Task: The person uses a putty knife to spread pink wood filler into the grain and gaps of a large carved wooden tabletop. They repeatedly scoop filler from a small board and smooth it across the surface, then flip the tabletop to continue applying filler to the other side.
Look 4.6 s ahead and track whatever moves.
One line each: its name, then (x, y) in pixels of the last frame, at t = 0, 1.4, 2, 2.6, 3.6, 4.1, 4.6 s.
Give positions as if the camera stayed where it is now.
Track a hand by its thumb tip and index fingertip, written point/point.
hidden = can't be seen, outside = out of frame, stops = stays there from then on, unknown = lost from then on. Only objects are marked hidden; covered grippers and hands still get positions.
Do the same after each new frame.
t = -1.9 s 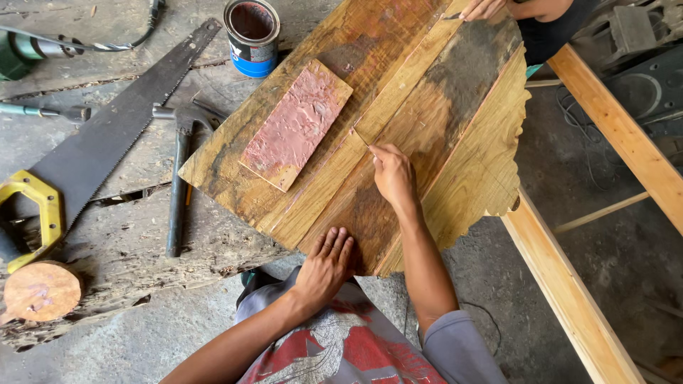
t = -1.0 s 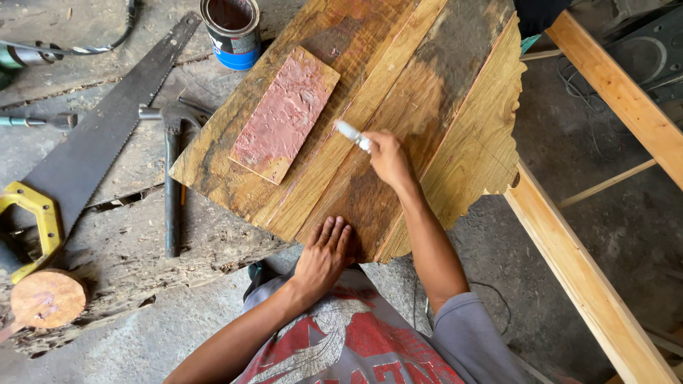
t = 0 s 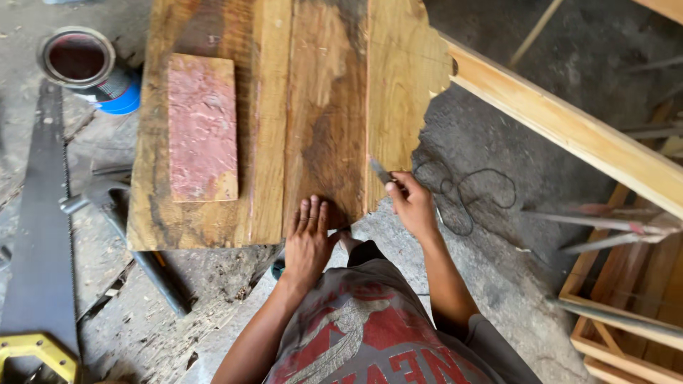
small knife with dark handle: (385, 177) (498, 181) (463, 140) (404, 82) (405, 82) (404, 103) (458, 137)
left hand: (340, 234)/(322, 203) (374, 178)/(356, 166) (428, 145)/(421, 133) (428, 143)/(420, 129) (430, 144)/(422, 132) (436, 142)/(430, 131) (459, 146)/(446, 145)
right hand: (388, 186)/(388, 177) (500, 191)/(495, 187) (470, 147)/(467, 138) (415, 89)/(410, 78) (408, 91)/(404, 86) (408, 111)/(404, 101) (476, 141)/(454, 153)

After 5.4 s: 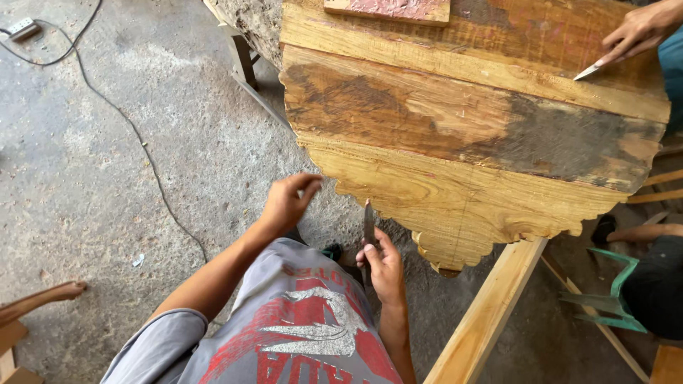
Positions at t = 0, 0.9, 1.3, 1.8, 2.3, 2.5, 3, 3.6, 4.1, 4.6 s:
small knife with dark handle: (368, 228) (332, 112) (372, 88) (340, 78) (358, 81) (386, 125) (377, 163) (412, 88) (413, 83) (421, 91)
left hand: (319, 186)/(319, 179) (291, 87)/(283, 64) (290, 89)/(283, 67) (291, 88)/(283, 66) (287, 89)/(284, 68) (290, 90)/(283, 66) (312, 78)/(316, 57) (310, 72)/(316, 60) stops
right hand: (367, 248)/(367, 230) (348, 117)/(339, 111) (371, 105)/(378, 92) (337, 96)/(348, 83) (354, 98)/(363, 86) (379, 133)/(381, 138) (372, 164)/(379, 172) (403, 108)/(415, 97) (395, 98)/(407, 92) (409, 99)/(419, 95)

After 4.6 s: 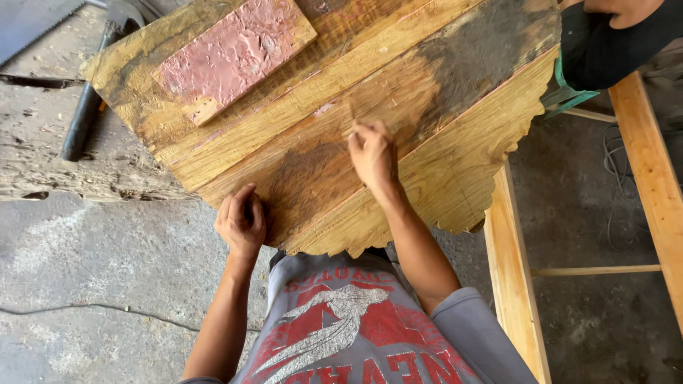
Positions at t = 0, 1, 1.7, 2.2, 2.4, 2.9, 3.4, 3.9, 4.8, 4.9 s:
small knife with dark handle: (353, 118) (338, 108) (359, 114) (343, 165) (365, 192) (325, 209) (448, 205) (494, 175) (462, 168) (451, 175)
left hand: (253, 193)/(251, 183) (253, 190)/(251, 182) (254, 193)/(252, 183) (260, 198)/(260, 187) (290, 206)/(294, 188) (302, 205)/(307, 215) (264, 241)/(263, 248) (317, 290)/(315, 291) (260, 191)/(258, 208) (260, 196)/(257, 214)
right hand: (351, 134)/(354, 121) (331, 134)/(337, 130) (366, 131)/(365, 125) (357, 177)/(324, 176) (391, 189)/(332, 198) (331, 241)/(307, 224) (444, 215)/(446, 202) (506, 189)/(509, 179) (462, 179)/(470, 177) (451, 177)/(460, 176)

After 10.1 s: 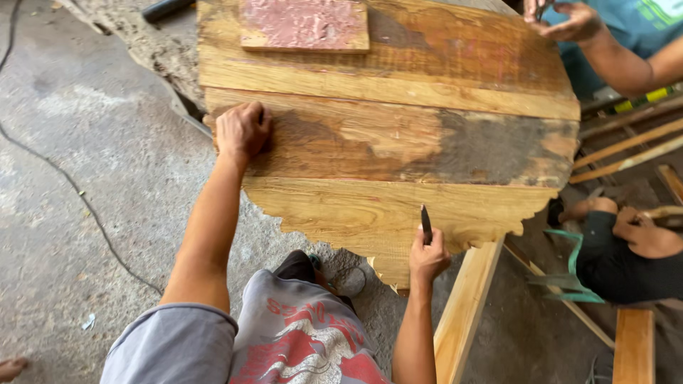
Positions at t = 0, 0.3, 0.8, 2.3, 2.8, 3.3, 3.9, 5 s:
small knife with dark handle: (426, 225) (425, 224) (426, 226) (425, 224) (420, 225) (435, 234) (394, 214) (383, 5)
small board with pink filler: (304, 23) (304, 23) (304, 23) (304, 23) (304, 23) (304, 23) (304, 23) (319, 15)
left hand: (268, 107)/(256, 117) (266, 107)/(256, 117) (269, 109)/(258, 121) (246, 109)/(240, 122) (244, 126)/(241, 133) (196, 361)/(186, 361) (154, 288)/(150, 271) (63, 157)/(67, 164)
right hand: (419, 226)/(425, 232) (420, 226)/(425, 234) (422, 227)/(428, 231) (426, 232)/(433, 232) (422, 231)/(427, 235) (431, 237)/(436, 244) (376, 220)/(374, 225) (372, 18)/(376, 26)

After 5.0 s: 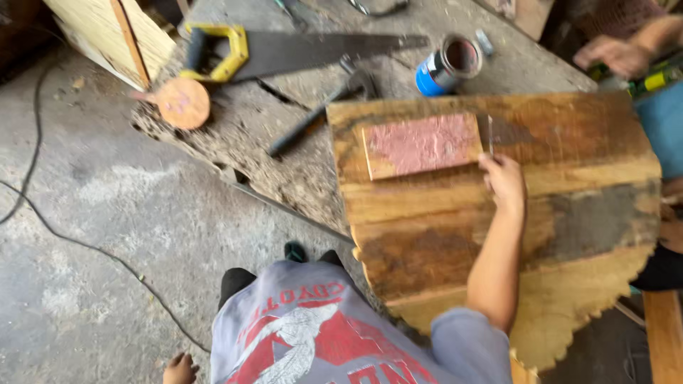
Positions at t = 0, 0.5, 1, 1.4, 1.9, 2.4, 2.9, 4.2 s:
small knife with dark handle: (491, 142) (486, 140) (399, 32) (351, 180) (326, 190) (317, 194) (315, 200) (338, 343)
small board with pink filler: (423, 145) (392, 154) (324, 70) (308, 136) (297, 137) stops
hand saw with yellow handle: (283, 52) (283, 52) (283, 52) (283, 52) (312, 45) (328, 53) stops
left hand: (199, 323)/(194, 323) (189, 214)/(188, 208) (155, 196)/(158, 193) (145, 146)/(152, 143) (233, 54)/(230, 38) (248, 55)/(253, 33) (155, 77)/(148, 54) (242, 224)/(249, 221)
right hand: (482, 153)/(482, 155) (457, 156)/(462, 149) (360, 57)/(374, 48) (325, 180)/(339, 181) (307, 194)/(318, 193) (300, 195)/(311, 194) (293, 200)/(310, 201) (324, 342)/(330, 332)

